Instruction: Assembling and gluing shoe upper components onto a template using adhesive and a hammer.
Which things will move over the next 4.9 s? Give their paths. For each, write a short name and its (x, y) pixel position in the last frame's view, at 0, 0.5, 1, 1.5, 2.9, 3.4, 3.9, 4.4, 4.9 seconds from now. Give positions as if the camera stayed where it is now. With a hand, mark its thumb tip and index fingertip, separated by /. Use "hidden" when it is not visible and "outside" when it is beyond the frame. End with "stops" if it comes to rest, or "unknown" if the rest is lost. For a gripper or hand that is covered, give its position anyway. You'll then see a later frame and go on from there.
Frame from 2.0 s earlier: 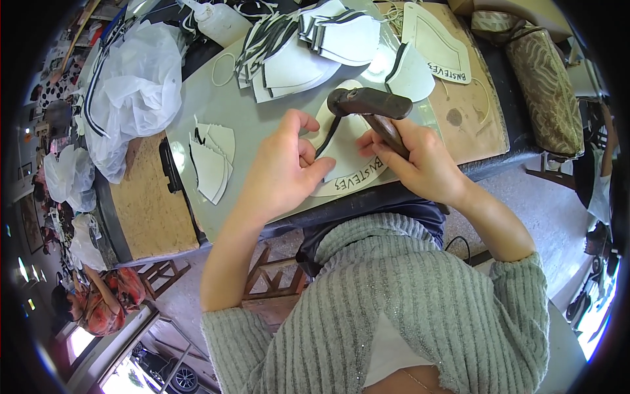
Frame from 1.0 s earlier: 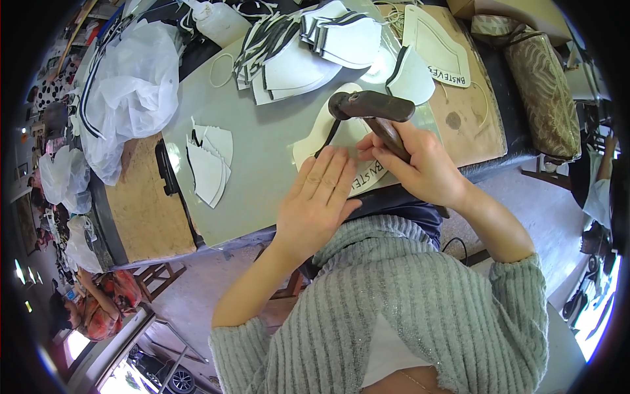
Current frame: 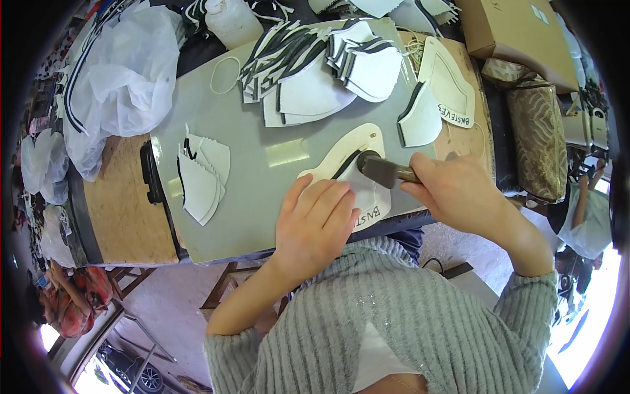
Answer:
wooden-handled hammer: (411, 174) (414, 169) (426, 156) (417, 163) (409, 171) (411, 171) (403, 178) stops
left hand: (350, 215)/(350, 195) (349, 184)/(346, 162) (351, 181)/(350, 170) (350, 183)/(350, 173) (341, 196)/(345, 179) (341, 193)/(345, 176) (344, 197)/(345, 177) (339, 199)/(340, 181) (335, 196)/(336, 184)
right hand: (405, 188)/(426, 176) (408, 184)/(428, 171) (413, 173)/(434, 158) (409, 179)/(431, 164) (404, 186)/(426, 175) (405, 184)/(426, 175) (398, 186)/(421, 176) stops

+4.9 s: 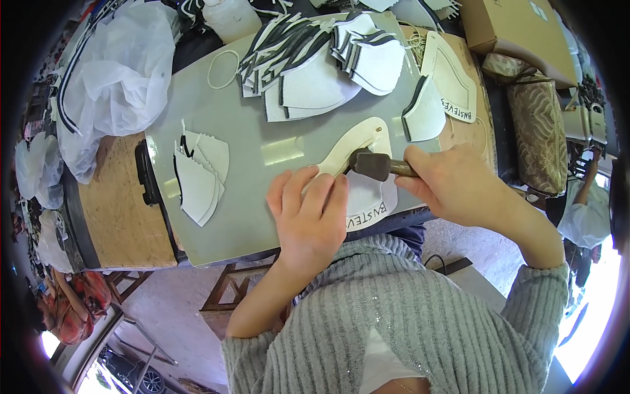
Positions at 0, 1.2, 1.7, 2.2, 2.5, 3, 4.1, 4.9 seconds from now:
wooden-handled hammer: (406, 168) (397, 173) (391, 176) (390, 176) (389, 183) (376, 196) (439, 161) (425, 144)
cream template marked BNSTEVE3: (358, 180) (359, 180) (359, 181) (358, 188) (359, 188) (359, 185) (348, 182) (342, 178)
white shoe upper piece with black trim: (363, 188) (357, 194) (354, 198) (353, 203) (354, 204) (360, 186) (348, 186) (371, 160)
left hand: (340, 191)/(341, 178) (332, 200)/(332, 191) (334, 202)/(332, 192) (331, 207)/(328, 197) (329, 207)/(327, 197) (335, 214)/(326, 211) (311, 187)/(302, 185) (371, 195)/(390, 180)
right hand: (402, 184)/(423, 169) (397, 186)/(417, 167) (393, 184)/(413, 162) (395, 189)/(414, 165) (396, 197)/(415, 171) (375, 210)/(399, 193) (412, 170)/(430, 165) (410, 141)/(414, 162)

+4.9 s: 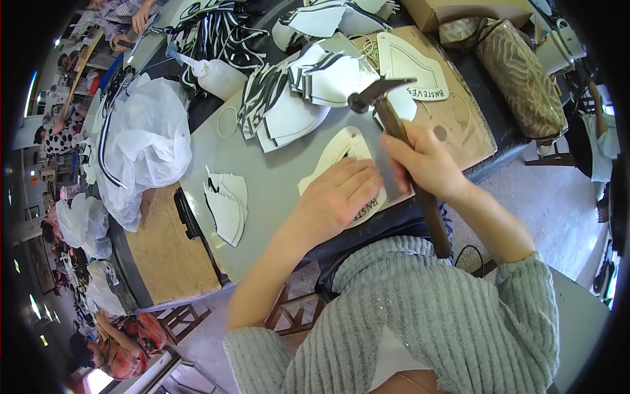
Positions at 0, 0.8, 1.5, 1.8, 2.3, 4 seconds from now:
wooden-handled hammer: (398, 136) (391, 141) (413, 127) (393, 121) (493, 115) (390, 145)
white shoe upper piece with black trim: (351, 164) (356, 158) (363, 148) (231, 186) (227, 216) (227, 216)
white shoe upper piece with black trim: (400, 105) (400, 105) (400, 105) (400, 105) (400, 105) (350, 188)
left hand: (367, 196)/(375, 177) (381, 194)/(376, 190) (350, 156)/(332, 132) (225, 198)/(227, 195) (366, 140)/(354, 110) (344, 152)/(344, 161)
right hand: (382, 138)/(394, 155) (383, 150)/(380, 154) (382, 136)/(381, 112) (378, 136)/(376, 137) (484, 107)/(474, 112) (368, 189)/(372, 154)

